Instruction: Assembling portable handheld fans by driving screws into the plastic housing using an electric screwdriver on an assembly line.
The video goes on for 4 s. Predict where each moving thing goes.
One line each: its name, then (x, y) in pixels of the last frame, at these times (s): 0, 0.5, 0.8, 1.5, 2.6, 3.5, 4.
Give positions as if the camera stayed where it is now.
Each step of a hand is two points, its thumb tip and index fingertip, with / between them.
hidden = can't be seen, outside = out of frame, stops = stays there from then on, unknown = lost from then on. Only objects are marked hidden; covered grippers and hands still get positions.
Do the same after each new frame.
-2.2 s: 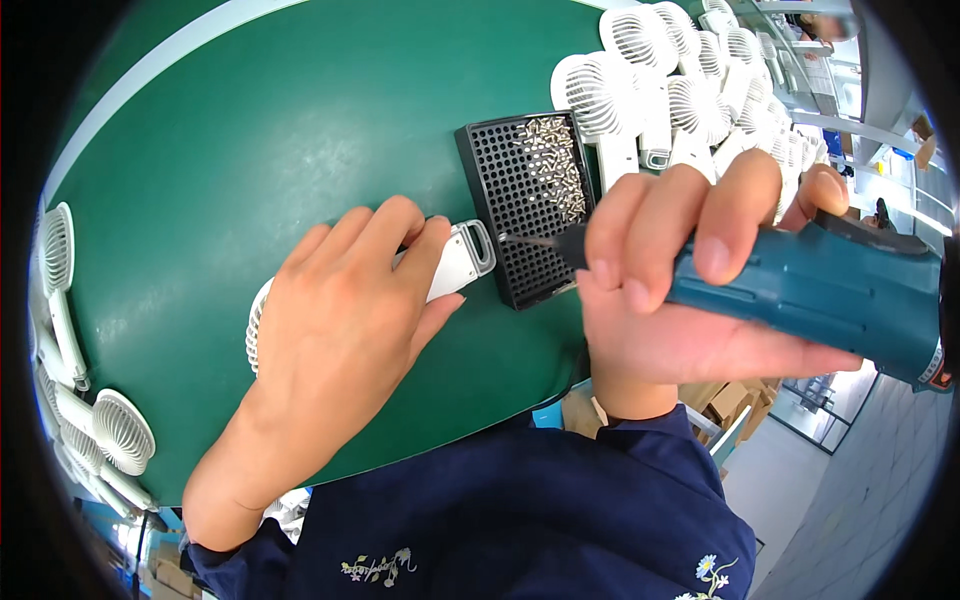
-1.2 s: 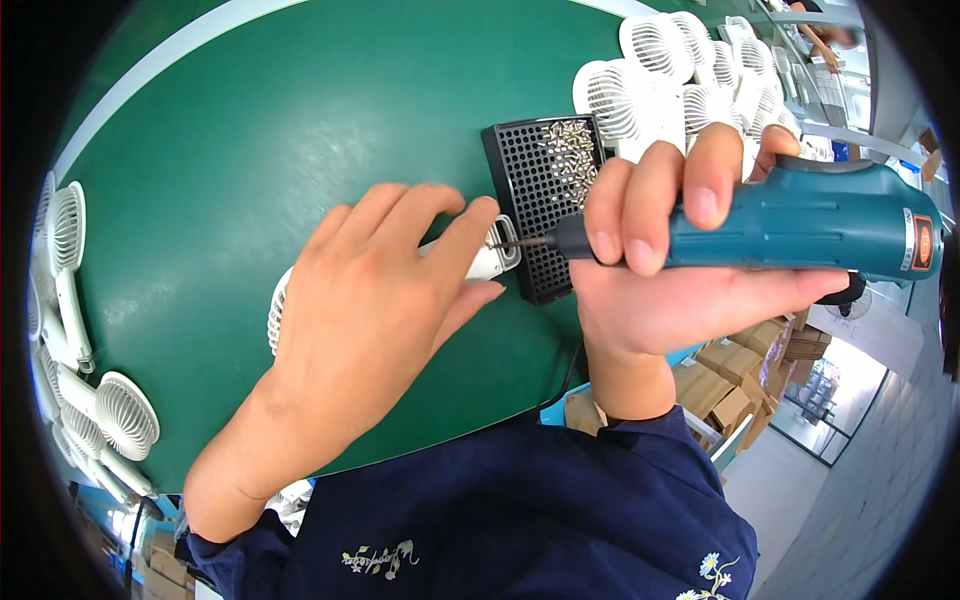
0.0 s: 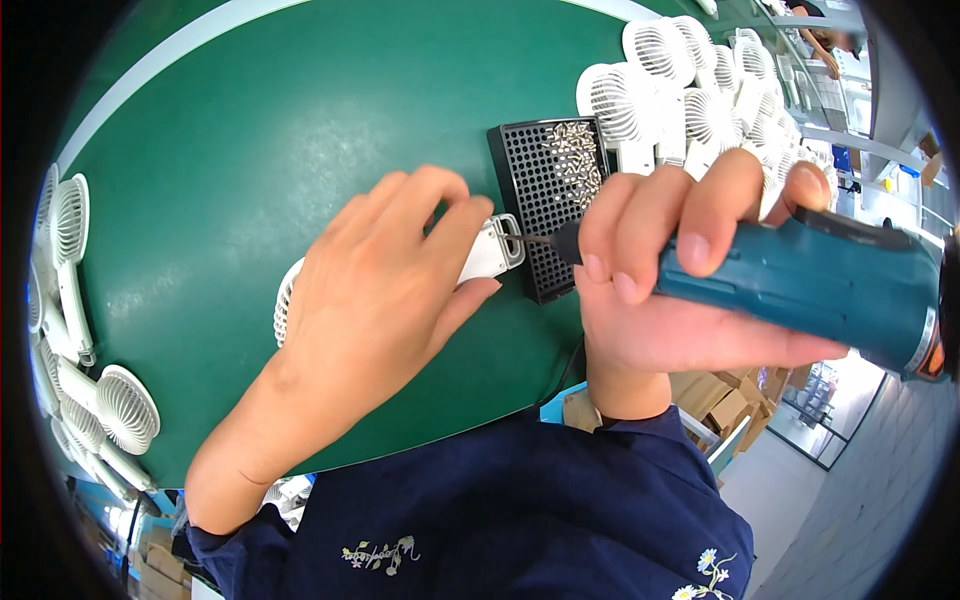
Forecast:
teal electric screwdriver: (780, 282) (763, 244) (752, 264) (777, 216) (771, 355) (776, 328) (641, 217)
white handheld fan: (387, 277) (381, 280) (381, 279) (396, 275) (391, 275) (385, 276) (402, 313)
left hand: (470, 279)/(481, 217) (463, 287)/(473, 235) (470, 282)/(456, 251) (466, 293)/(477, 231) (462, 287)/(476, 223) (456, 286)/(476, 220) (473, 327)/(512, 265)
right hand: (851, 362)/(831, 155) (830, 339)/(769, 103) (816, 376)/(765, 122) (799, 303)/(790, 136) (826, 423)/(838, 278) (814, 394)/(836, 253) (538, 312)/(555, 256)

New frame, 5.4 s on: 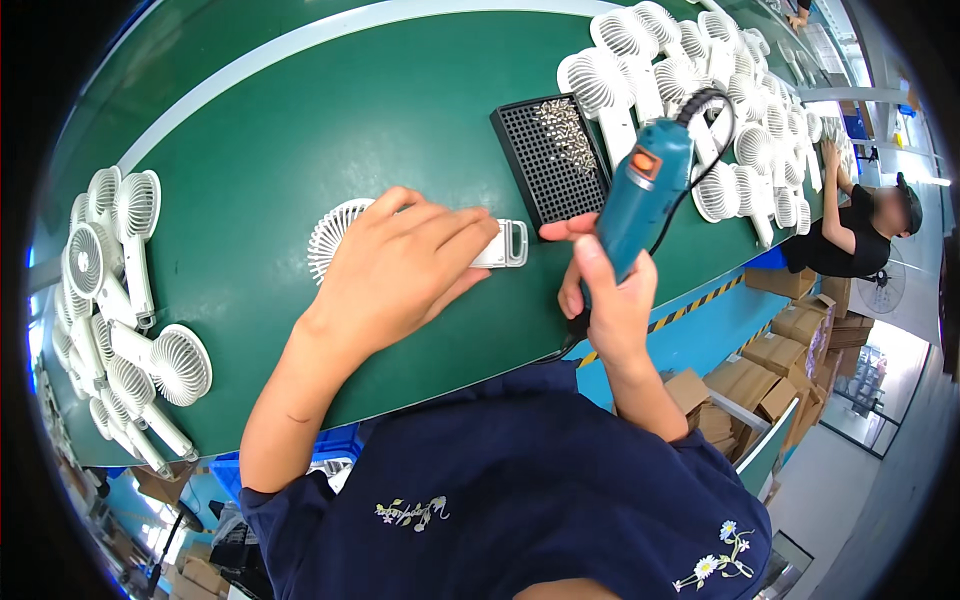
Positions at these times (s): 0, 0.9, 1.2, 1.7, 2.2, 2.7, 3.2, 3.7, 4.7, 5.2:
teal electric screwdriver: (636, 207) (684, 257) (756, 305) (663, 238) (626, 220) (695, 205) (734, 160) (720, 147) (699, 188) (700, 197)
white handheld fan: (405, 243) (401, 244) (392, 226) outside stops
white handheld fan: (165, 360) (165, 360) (165, 360) (165, 360) (211, 360) (301, 308) (457, 272) (458, 263) (463, 256) (464, 257)
left hand: (477, 274)/(488, 227) (467, 265)/(480, 227) (457, 261)/(478, 225) (204, 240)/(153, 207) (201, 335)/(154, 328) (339, 317)/(335, 257) (477, 259)/(478, 226) (471, 264)/(475, 224) (459, 269)/(478, 222) (459, 267)/(480, 218)
right hand: (582, 235)/(571, 222) (748, 342)/(673, 163) (804, 377)/(795, 236) (694, 252)/(650, 183) (651, 227)/(601, 175) (742, 246)/(693, 145) (777, 233)/(713, 85) (777, 225)/(696, 62) (775, 271)/(686, 92) (785, 278)/(687, 98)

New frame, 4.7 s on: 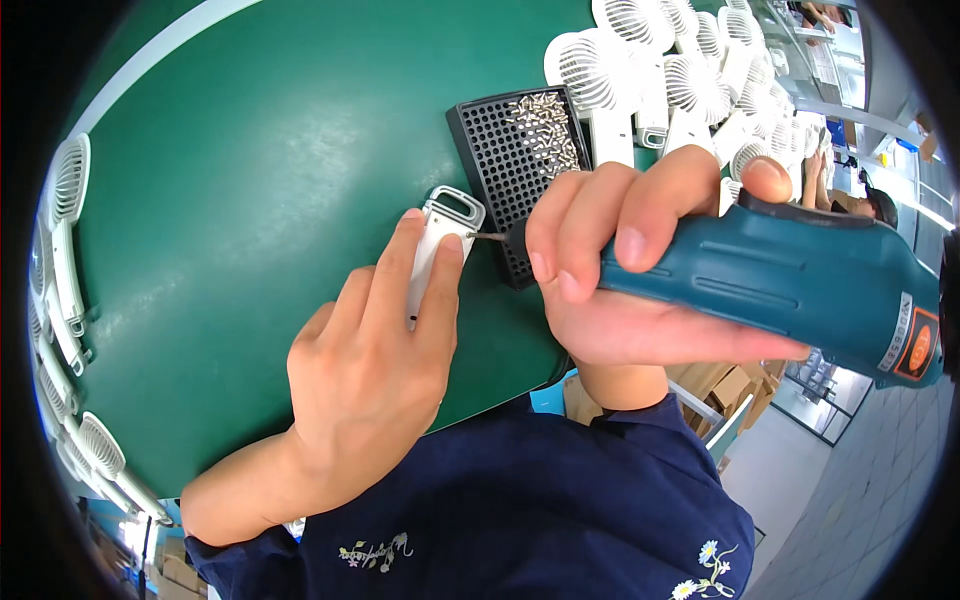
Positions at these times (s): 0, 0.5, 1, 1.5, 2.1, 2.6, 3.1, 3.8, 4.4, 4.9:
teal electric screwdriver: (758, 277) (764, 303) (770, 144) (754, 126) (762, 146) (808, 244) (771, 243) (792, 231) (737, 215) (765, 206)
white handheld fan: (66, 213) (66, 213) (66, 213) (66, 213) (66, 213) (66, 213) (66, 213) (66, 213) (66, 213) (125, 178)
left hand: (414, 301)/(438, 245) (413, 300)/(441, 240) (423, 300)/(436, 243) (420, 295)/(429, 247) (421, 294)/(432, 247) (413, 306)/(436, 243) (414, 304)/(436, 243) (431, 306)/(446, 237) (172, 135)/(136, 71) (140, 247)/(130, 189)
right hand: (803, 375)/(801, 165) (813, 395)/(819, 196) (806, 227)/(728, 66) (797, 199)/(713, 58) (787, 233)/(696, 50) (838, 342)/(836, 136) (797, 367)/(735, 58) (828, 314)/(832, 143) (770, 275)/(735, 138) (791, 263)/(759, 126)

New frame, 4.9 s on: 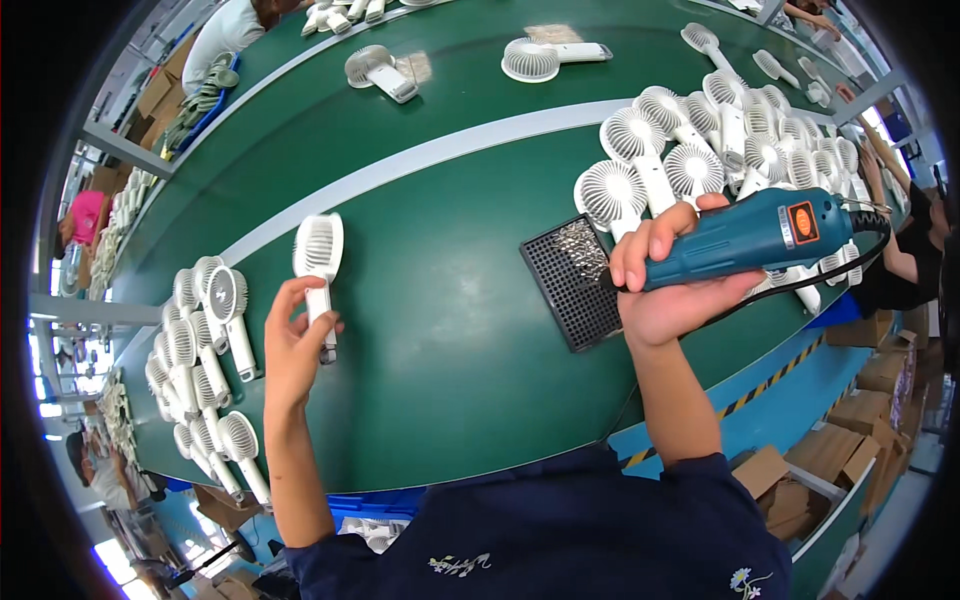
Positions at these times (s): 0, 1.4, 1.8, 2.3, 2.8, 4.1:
teal electric screwdriver: (727, 243) (708, 200) (718, 219) (716, 237) (702, 232) (698, 241)
white handheld fan: (318, 274) (456, 310) (456, 336) (460, 331) stops
left hand: (330, 316)/(324, 282) (510, 351)/(521, 304) (518, 336)/(522, 290) (542, 308)/(535, 291) (537, 308)/(534, 297) (510, 329)/(506, 276)
right hand: (774, 279)/(699, 185) (765, 251)/(672, 133) (778, 275)/(697, 142) (787, 279)/(705, 157) (766, 250)/(689, 160) (762, 296)/(658, 164)

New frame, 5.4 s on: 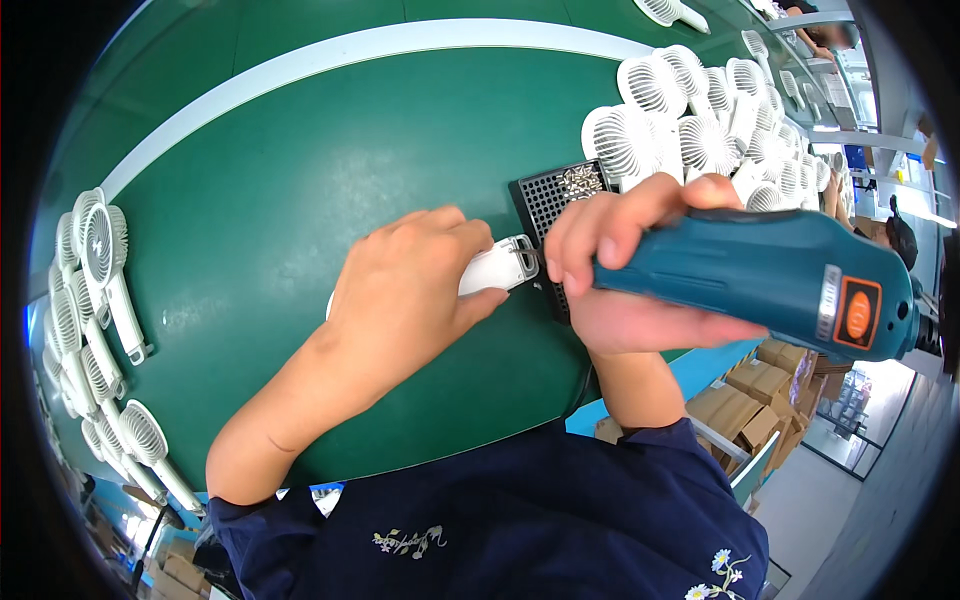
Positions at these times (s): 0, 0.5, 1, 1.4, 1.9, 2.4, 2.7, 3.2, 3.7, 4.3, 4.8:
teal electric screwdriver: (742, 273) (745, 348) (725, 348) (756, 400) (766, 357) (762, 329) (754, 315) (733, 363) (713, 362) (704, 357) (722, 334)
white handheld fan: (423, 288) (421, 289) (424, 296) (423, 307) (423, 307) (423, 307) (423, 307) (410, 301) (412, 295) (413, 288) (380, 72)
left hand: (483, 290)/(476, 252) (475, 296)/(473, 254) (477, 299)/(469, 264) (525, 337)/(544, 293) (563, 340)/(549, 328) (570, 348)/(543, 333) (573, 361)/(546, 343) (469, 312)/(490, 242) (467, 308)/(475, 265) (464, 306)/(472, 262) (392, 105)/(419, 81)
right hand: (776, 351)/(710, 171) (774, 394)/(731, 289) (738, 397)/(721, 286) (780, 448)/(795, 352) (786, 399)/(780, 310) (791, 357)/(773, 290) (784, 328)/(762, 266) (745, 442)/(740, 282) (733, 423)/(709, 276) (715, 436)/(678, 271) (746, 361)/(721, 281)

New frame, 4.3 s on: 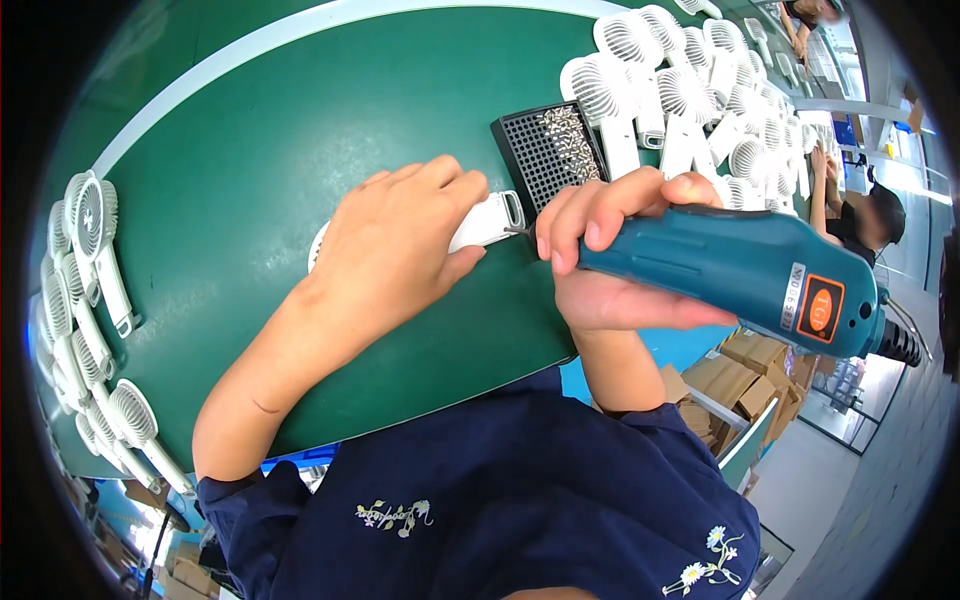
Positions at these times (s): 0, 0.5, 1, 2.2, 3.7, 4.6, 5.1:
teal electric screwdriver: (720, 267) (727, 270) (661, 255) (636, 257) (787, 198) (779, 207) (763, 217)
white handheld fan: (408, 240) (368, 38) outside outside hidden hidden hidden
white handheld fan: (98, 240) (102, 237) (106, 234) (176, 182) (465, 197) (448, 205) (451, 225)
white handheld fan: (71, 232) (71, 232) (71, 232) (132, 215) (533, 210) (503, 221) (417, 257)
left hand: (463, 247)/(470, 201) (386, 55)/(413, 33) (152, 256)/(104, 267) (176, 210)/(147, 211) (560, 335)/(576, 239) (535, 380)/(564, 293) (513, 311)/(516, 238)
right hand: (737, 359)/(685, 176) (752, 298)/(722, 217) (694, 270)/(645, 208) (663, 281)/(600, 230) (824, 247)/(809, 149) (826, 250)/(807, 139) (800, 272)/(745, 154)

